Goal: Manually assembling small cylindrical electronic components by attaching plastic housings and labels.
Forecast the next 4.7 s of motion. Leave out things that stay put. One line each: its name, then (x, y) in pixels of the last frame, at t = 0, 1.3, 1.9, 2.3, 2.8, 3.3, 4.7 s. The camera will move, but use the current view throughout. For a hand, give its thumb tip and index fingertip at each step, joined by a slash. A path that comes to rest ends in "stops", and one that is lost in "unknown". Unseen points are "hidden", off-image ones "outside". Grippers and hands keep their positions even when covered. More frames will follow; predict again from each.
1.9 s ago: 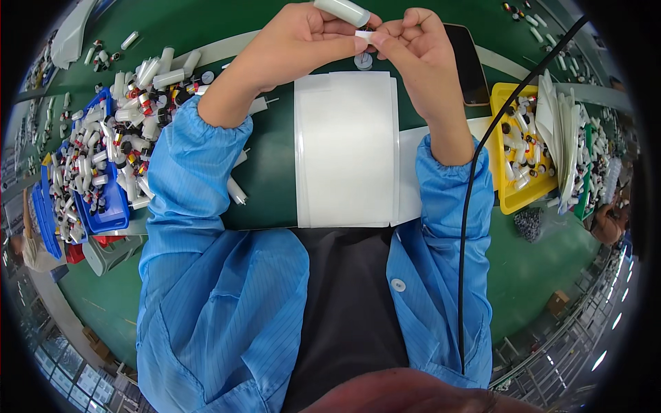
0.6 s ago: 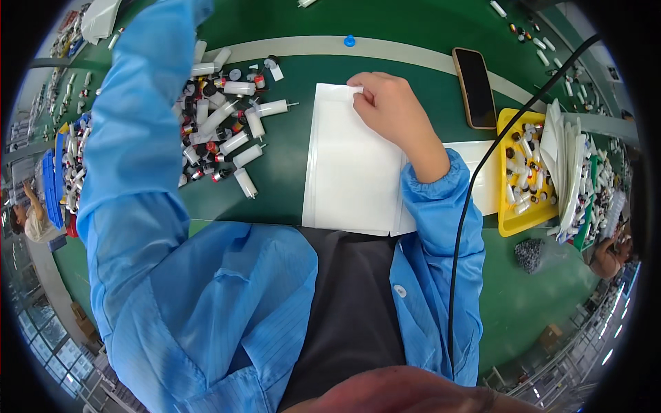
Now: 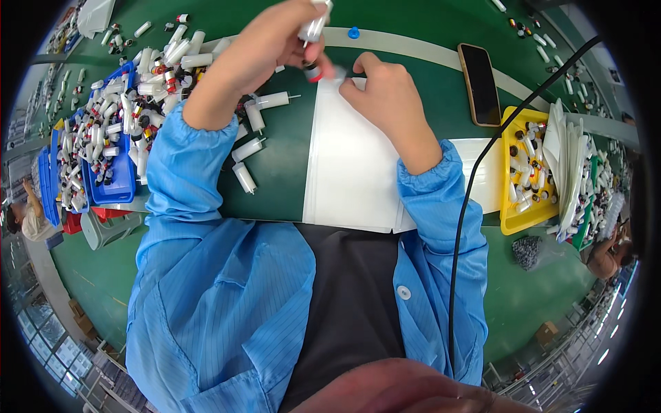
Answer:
white cylindrical component with wired cap: (314, 35) (339, 85) (349, 70) (351, 26) (360, 12) (368, 17) (352, 34)
small white label: hidden (356, 82) (392, 36) (385, 11) (408, 21) (412, 37) (386, 44)
left hand: (325, 14)/(338, 29) (345, 91)/(325, 90) (355, 75)/(342, 81) outside (372, 33)/(384, 14) (380, 29)/(394, 20) (380, 48)/(394, 29)
right hand: (354, 81)/(363, 75) (368, 80)/(366, 76) (397, 49)/(399, 33) (349, 67)/(391, 26) (380, 58)/(415, 31) (414, 49)/(427, 33) (394, 52)/(417, 24)

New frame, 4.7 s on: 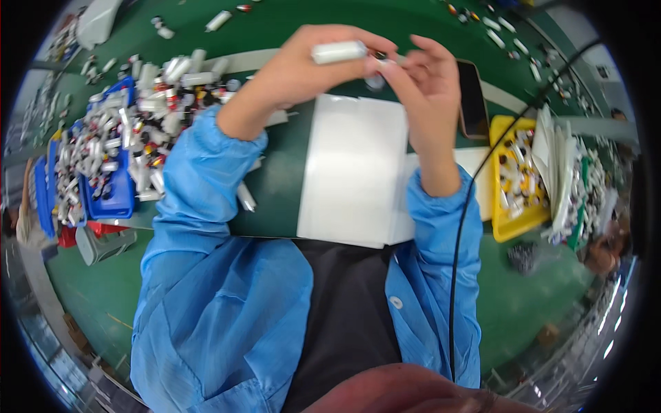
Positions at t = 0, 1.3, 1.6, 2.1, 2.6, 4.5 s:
white cylindrical component with wired cap: hidden hidden (351, 38) (359, 37) (363, 33) (336, 11)
left hand: (376, 67)/(389, 49) outside (348, 19)/(363, 33) (344, 17)/(378, 19) (372, 58)/(380, 36) (315, 20)/(315, 3)
right hand: (389, 70)/(410, 43) (373, 103)/(370, 97) (377, 101)/(377, 97) (357, 81)/(388, 42) (382, 76)/(399, 43) (402, 64)/(397, 60)

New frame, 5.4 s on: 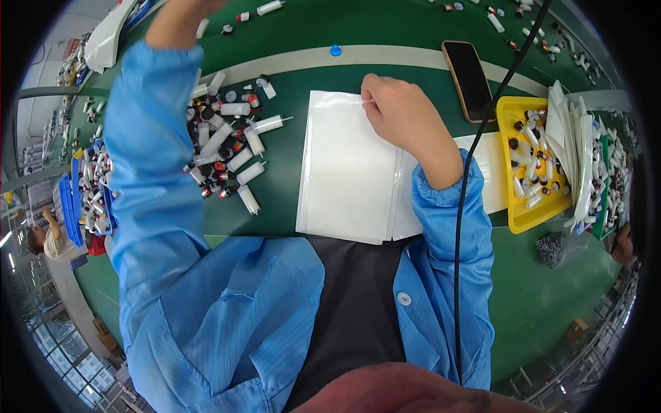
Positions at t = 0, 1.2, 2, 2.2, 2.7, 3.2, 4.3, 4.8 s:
white cylindrical component with wired cap: hidden (350, 17) (344, 20) (337, 18) (340, 20) (347, 24) (337, 77) hidden
small white label: hidden (413, 26) (399, 30) (400, 32) (398, 28) (385, 41) hidden hidden
left hand: outside (359, 28)/(369, 11) (363, 36)/(360, 4) (364, 36)/(359, 4) (362, 39)/(362, 6) (367, 42)/(374, 9) (323, 60)/(339, 26) outside
right hand: (377, 101)/(379, 97) (397, 54)/(417, 32) (380, 56)/(407, 40) (378, 57)/(406, 40) (373, 61)/(403, 34) (398, 49)/(396, 39) (378, 68)/(361, 47) (394, 79)/(391, 70)

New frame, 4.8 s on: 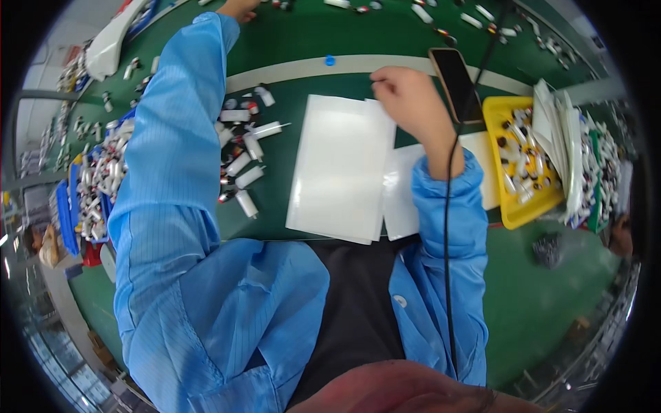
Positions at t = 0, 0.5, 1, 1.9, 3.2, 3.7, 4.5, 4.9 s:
white cylindrical component with wired cap: hidden (244, 6) (309, 43) (332, 35) (326, 63) hidden hidden hidden
white cylindrical component with wired cap: hidden hidden hidden hidden hidden hidden (235, 2) (342, 66)
small white label: hidden hidden (350, 35) (363, 37) (359, 63) hidden hidden hidden
small white label: hidden hidden hidden hidden hidden hidden (362, 93) (379, 33)
left hand: outside outside (290, 19)/(301, 6) (349, 67)/(355, 46) (350, 66)/(362, 53) (210, 47)/(211, 30) outside/(217, 0) (321, 62)/(327, 47)
right hand: (376, 86)/(372, 77) (366, 111)/(365, 107) (331, 89)/(357, 48) (369, 60)/(368, 43) (368, 65)/(371, 52) (374, 96)/(363, 84) (369, 105)/(368, 81) (367, 57)/(375, 40)

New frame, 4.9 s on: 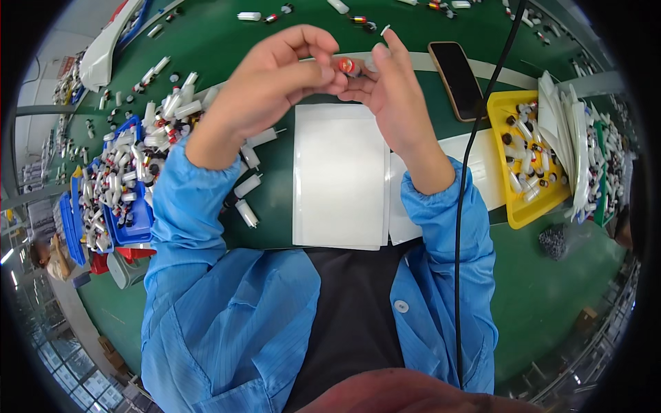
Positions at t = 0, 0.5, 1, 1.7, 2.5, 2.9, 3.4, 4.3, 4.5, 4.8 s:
white cylindrical component with wired cap: (346, 66) (354, 60) (327, 40) (313, 42) (327, 67) (324, 63) (300, 65) hidden hidden hidden
white cylindrical component with wired cap: hidden hidden hidden hidden hidden hidden hidden (197, 20) (209, 39) (331, 43)
small white label: (385, 30) (382, 26) (378, 23) (372, 26) (352, 65) (355, 62) hidden hidden hidden hidden
small white label: hidden hidden hidden hidden hidden hidden hidden (366, 78) (352, 63) (374, 31)
left hand: (323, 62)/(330, 46) (350, 52)/(377, 69) (334, 44)/(360, 30) (342, 65)/(348, 38) (354, 66)/(359, 52) (351, 71)/(359, 46) (268, 45)/(264, 19) (184, 16)/(182, 16) outside/(225, 2) (309, 23)/(352, 31)
right hand: (372, 56)/(381, 37) (377, 62)/(420, 15) (349, 81)/(375, 32) (363, 73)/(375, 37) (369, 62)/(361, 61) (363, 66)/(364, 59) (376, 86)/(372, 74) (376, 94)/(376, 81) (354, 82)/(362, 59) (345, 82)/(374, 36)

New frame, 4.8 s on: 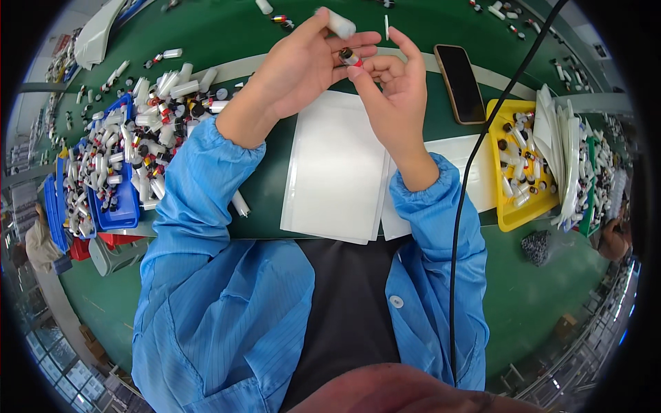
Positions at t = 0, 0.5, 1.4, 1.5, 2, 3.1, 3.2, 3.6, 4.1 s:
white cylindrical component with wired cap: (343, 34) (340, 26) (333, 26) (332, 28) (354, 45) (325, 40) (324, 39) (321, 46) (326, 64)
small white label: (387, 27) (389, 30) (393, 28) (394, 40) (362, 56) (361, 47) (362, 46) (362, 48) (363, 66)
left hand: (323, 11)/(364, 25) (352, 59)/(365, 28) (349, 41)/(362, 32) (351, 44)/(363, 33) (361, 56)/(371, 40) (356, 45)/(363, 35) (355, 45)/(363, 35) (351, 46)/(358, 34) (364, 69)/(375, 34)
right hand: (352, 74)/(386, 32) (372, 65)/(394, 34) (371, 62)/(397, 33) (385, 57)/(401, 33) (377, 54)/(372, 51) (364, 67)/(367, 60) (366, 68)/(367, 62) (360, 73)/(364, 66) (375, 58)/(366, 57)

